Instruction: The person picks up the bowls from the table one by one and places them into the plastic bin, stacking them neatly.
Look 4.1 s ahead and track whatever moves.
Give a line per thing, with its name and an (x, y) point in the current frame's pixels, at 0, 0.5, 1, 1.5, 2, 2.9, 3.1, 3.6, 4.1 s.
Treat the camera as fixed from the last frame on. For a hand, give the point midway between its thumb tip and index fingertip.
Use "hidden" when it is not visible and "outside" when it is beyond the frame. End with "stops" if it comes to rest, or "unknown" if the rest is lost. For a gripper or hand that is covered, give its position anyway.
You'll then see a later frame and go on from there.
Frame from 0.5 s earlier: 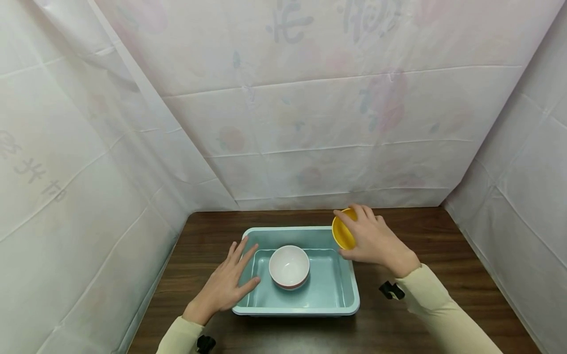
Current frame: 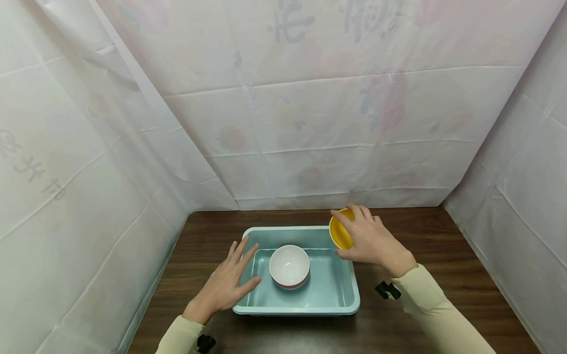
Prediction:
yellow bowl: (346, 229) (342, 230) (339, 230) (335, 232) (331, 234) (322, 235) (320, 236) (313, 238) (308, 241)
right hand: (326, 232) (323, 232) (319, 233) (316, 235) (312, 238) (302, 238) (299, 239) (293, 242) (289, 245)

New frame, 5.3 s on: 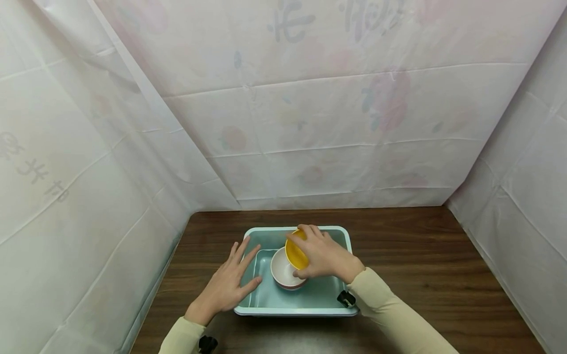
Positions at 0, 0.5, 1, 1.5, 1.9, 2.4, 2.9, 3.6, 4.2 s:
yellow bowl: (300, 250) (298, 251) (295, 255) (291, 260) (288, 262) stops
right hand: (282, 255) (280, 257) (276, 261) (269, 272) (266, 276) stops

